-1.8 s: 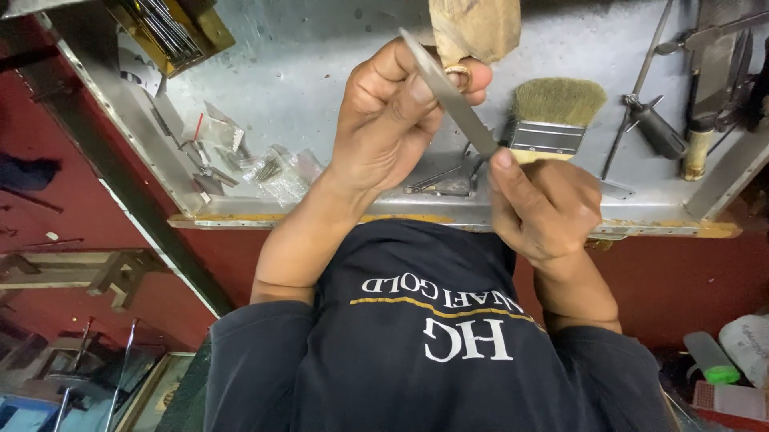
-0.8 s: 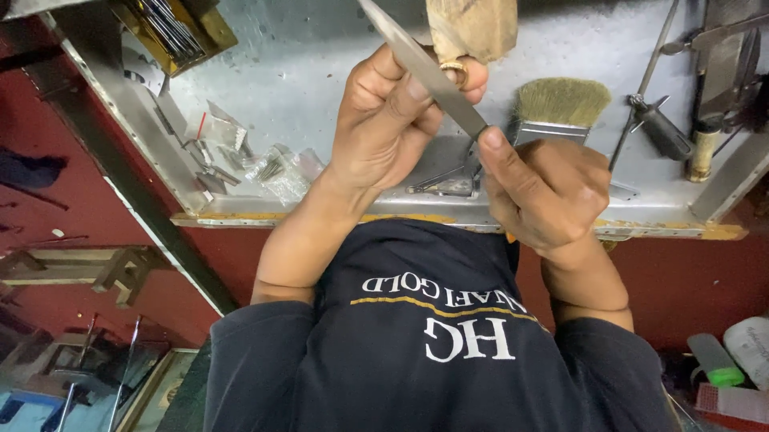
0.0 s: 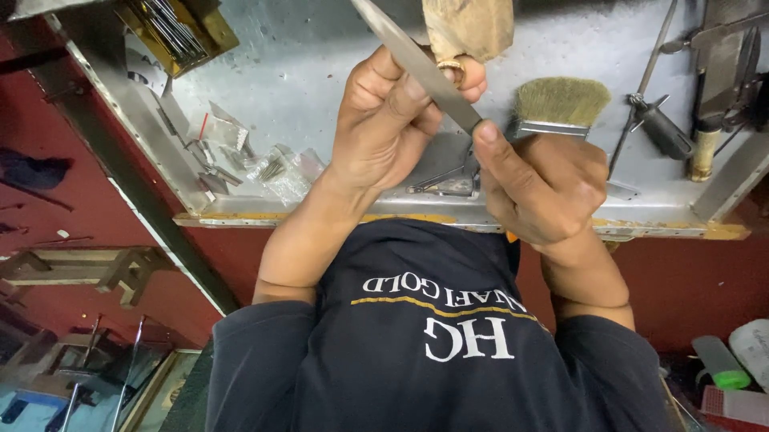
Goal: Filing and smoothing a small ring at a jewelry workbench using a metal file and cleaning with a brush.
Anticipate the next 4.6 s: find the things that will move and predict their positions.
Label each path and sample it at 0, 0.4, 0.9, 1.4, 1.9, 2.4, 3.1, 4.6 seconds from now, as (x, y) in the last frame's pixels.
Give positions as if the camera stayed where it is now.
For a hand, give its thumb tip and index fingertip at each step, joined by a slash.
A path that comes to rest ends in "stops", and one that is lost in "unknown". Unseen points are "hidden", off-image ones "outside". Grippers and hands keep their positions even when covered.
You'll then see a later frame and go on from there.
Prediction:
gold ring: (448, 73) (454, 77) (453, 75) (454, 75) (451, 75) (450, 79) (449, 77) (470, 188)
pointed metal file: (421, 66) (455, 101) (428, 72) (448, 91) (447, 95) (404, 75) (415, 68) (554, 87)
left hand: (424, 84)/(452, 73) (425, 80)/(452, 76) (421, 86)/(446, 75) (430, 83)/(446, 76) (425, 83)/(444, 71) (420, 90)/(445, 80) (426, 86)/(445, 73) (459, 205)/(462, 190)
right hand: (501, 136)/(488, 132) (511, 157)/(506, 159) (502, 148)/(490, 141) (508, 158)/(503, 154) (508, 160)/(505, 156) (500, 142)/(483, 141) (502, 142)/(495, 136) (485, 183)/(494, 165)

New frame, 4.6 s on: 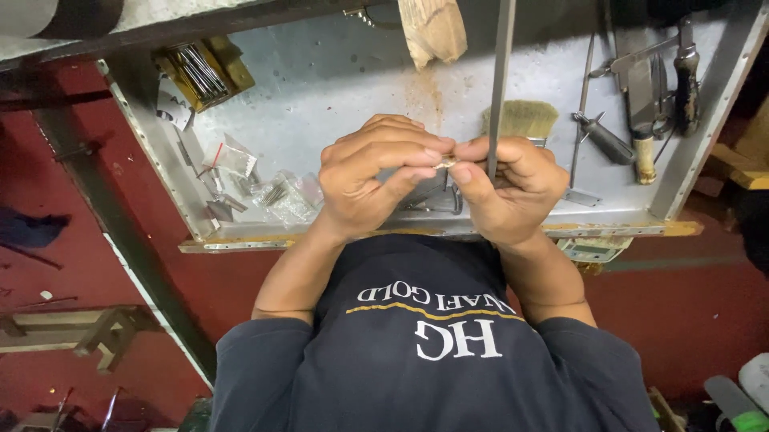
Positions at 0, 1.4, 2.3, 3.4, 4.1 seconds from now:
gold ring: (445, 162) (444, 162) (447, 165) (433, 91) (432, 92)
pointed metal file: (500, 82) (518, 73) (522, 77) (455, 132) (458, 141)
left hand: (436, 168)/(437, 156) (450, 181)/(420, 137) (451, 183)/(415, 143) (416, 97)/(429, 98) (417, 95)/(416, 100)
right hand: (458, 162)/(464, 150) (456, 158)/(464, 143) (457, 163)/(468, 143) (488, 181)/(487, 165) (496, 193)/(498, 181)

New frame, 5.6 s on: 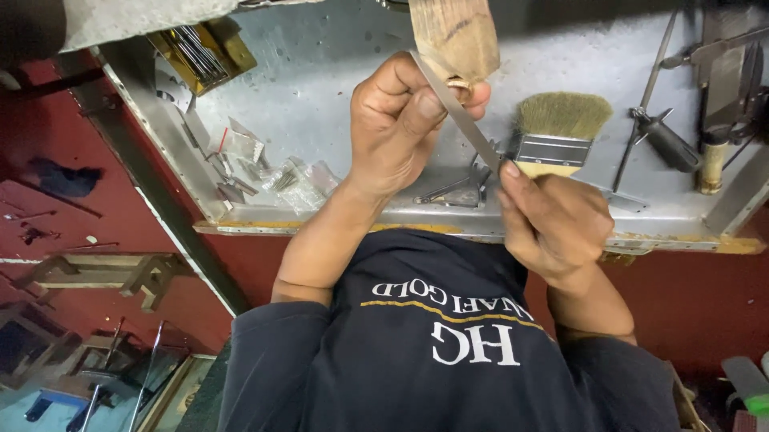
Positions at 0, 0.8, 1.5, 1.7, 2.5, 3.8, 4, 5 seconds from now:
gold ring: (458, 92) (457, 90) (458, 88) (454, 89) (457, 89) (456, 89) (455, 89) (471, 172)
pointed metal file: (458, 113) (450, 102) (456, 108) (444, 93) (458, 112) (453, 106) (455, 113) (529, 96)
left hand: (434, 97)/(442, 96) (436, 95)/(442, 92) (438, 94)/(443, 92) (437, 95)/(444, 91) (437, 94)/(440, 93) (437, 94)/(439, 91) (436, 94)/(439, 90) (469, 183)/(464, 174)
right hand: (507, 180)/(511, 170) (498, 178)/(505, 163) (499, 179)/(508, 165) (496, 174)/(503, 158) (498, 183)/(508, 165) (499, 179)/(509, 164) (499, 182)/(505, 167) (500, 195)/(543, 137)

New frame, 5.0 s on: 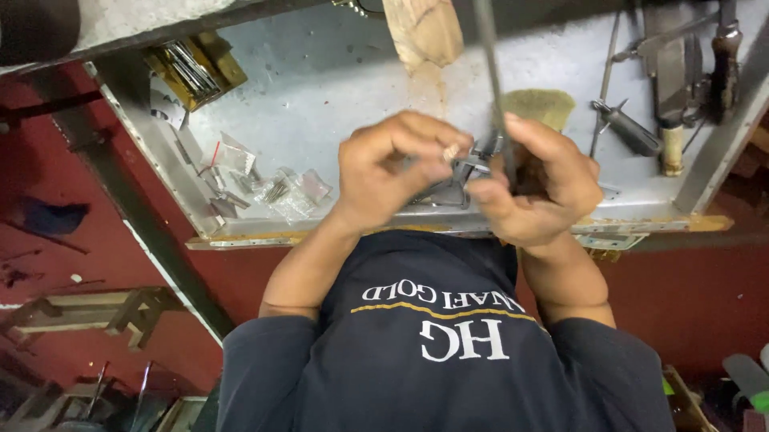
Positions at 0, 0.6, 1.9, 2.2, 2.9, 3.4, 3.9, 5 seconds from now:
gold ring: (451, 154) (451, 178) (461, 178) (450, 174) (457, 173) (426, 90) stops
pointed metal file: (495, 82) (520, 80) (540, 71) (509, 76) (518, 79) (473, 67) (460, 134) (448, 132)
left hand: (450, 164)/(445, 156) (464, 202)/(429, 173) (460, 202)/(452, 185) (455, 199)/(420, 166) (459, 197)/(449, 176) (418, 107)/(427, 96) (417, 99)/(411, 101) (415, 101)/(414, 95)
right hand: (479, 172)/(512, 118) (464, 174)/(478, 147) (475, 165)/(485, 152) (460, 172)/(470, 153) (463, 166)/(473, 150) (488, 149)/(488, 116) (500, 192)/(506, 180) (498, 180)/(502, 174)

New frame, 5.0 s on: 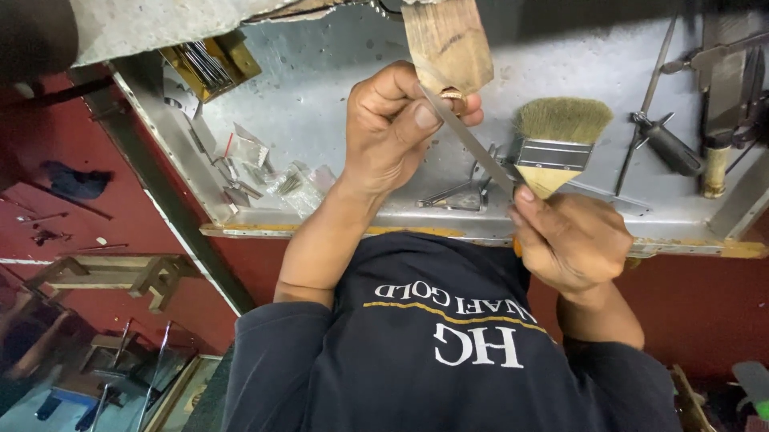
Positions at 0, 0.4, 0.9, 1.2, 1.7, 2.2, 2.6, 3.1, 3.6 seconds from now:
pointed metal file: (469, 140) (459, 126) (469, 132) (469, 131) (461, 119) (457, 112) (458, 117) (455, 113) (461, 121)
right hand: (519, 196)/(524, 191) (512, 189)/(517, 183) (513, 195)/(519, 188) (511, 197)/(518, 189) (503, 192)/(513, 184) stops

